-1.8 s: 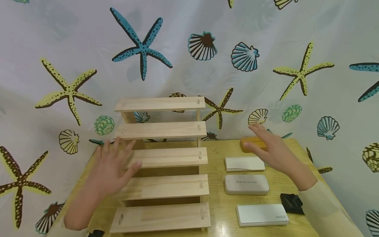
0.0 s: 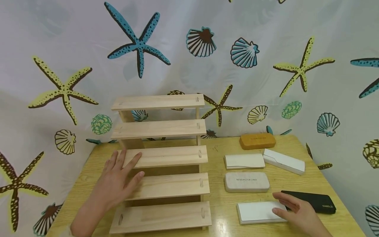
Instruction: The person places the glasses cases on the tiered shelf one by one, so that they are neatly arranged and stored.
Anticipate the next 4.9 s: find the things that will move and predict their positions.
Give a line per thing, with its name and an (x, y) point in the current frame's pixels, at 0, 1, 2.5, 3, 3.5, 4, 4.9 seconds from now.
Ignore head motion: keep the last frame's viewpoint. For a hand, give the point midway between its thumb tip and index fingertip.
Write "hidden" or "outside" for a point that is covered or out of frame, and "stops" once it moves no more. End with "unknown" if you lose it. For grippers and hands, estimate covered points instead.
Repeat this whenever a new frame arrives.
white rectangular glasses case with logo: (262, 213) (263, 214) (265, 215) (264, 217) (265, 205) (254, 165) (208, 110)
right hand: (255, 191) (256, 199) (257, 206) (256, 208) (258, 197) (250, 162) (210, 112)

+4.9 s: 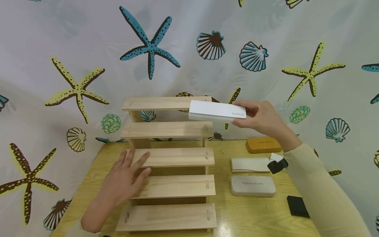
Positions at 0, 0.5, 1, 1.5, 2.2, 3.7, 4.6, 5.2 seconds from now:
white rectangular glasses case with logo: (217, 111) (190, 99) (169, 96) (156, 98) (147, 98) stops
right hand: (218, 114) (194, 102) (175, 99) (163, 99) (153, 99) (153, 100) (183, 92) (210, 107)

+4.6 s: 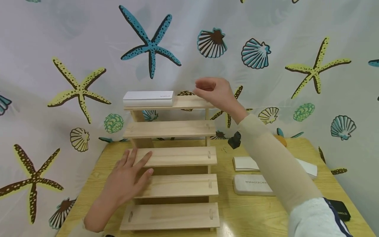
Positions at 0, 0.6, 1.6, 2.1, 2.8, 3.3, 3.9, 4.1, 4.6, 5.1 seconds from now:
right hand: (184, 91) (212, 106) (242, 144) (249, 160) (251, 171) (250, 174) stops

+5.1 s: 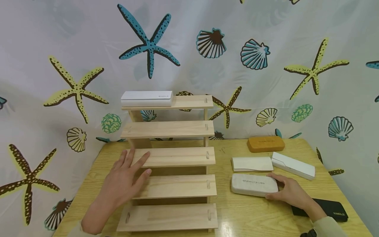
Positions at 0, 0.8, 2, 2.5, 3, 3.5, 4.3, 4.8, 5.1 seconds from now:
beige rounded glasses case: (255, 184) (254, 169) (254, 121) (242, 105) (225, 98) (212, 96) (197, 98) (194, 98) (193, 97)
right hand: (248, 176) (250, 163) (249, 122) (239, 108) (223, 101) (211, 99) (198, 101) (195, 101) (194, 99)

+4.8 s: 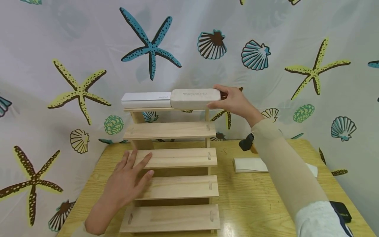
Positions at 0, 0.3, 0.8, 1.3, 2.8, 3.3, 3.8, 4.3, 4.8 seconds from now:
right hand: (197, 101) (195, 100) (195, 99) (209, 94) (253, 146) (250, 150) (247, 154) (247, 155) (246, 158)

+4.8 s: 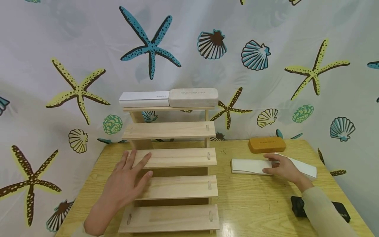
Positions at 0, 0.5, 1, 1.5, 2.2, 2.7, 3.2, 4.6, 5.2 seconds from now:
cream glasses case with curved flap: (252, 167) (252, 168) (252, 169) (252, 169) (252, 168) (254, 167) (255, 155) (233, 131) (207, 130)
right hand: (246, 158) (245, 160) (244, 164) (244, 166) (244, 166) (247, 163) (248, 154) (231, 133) (209, 129)

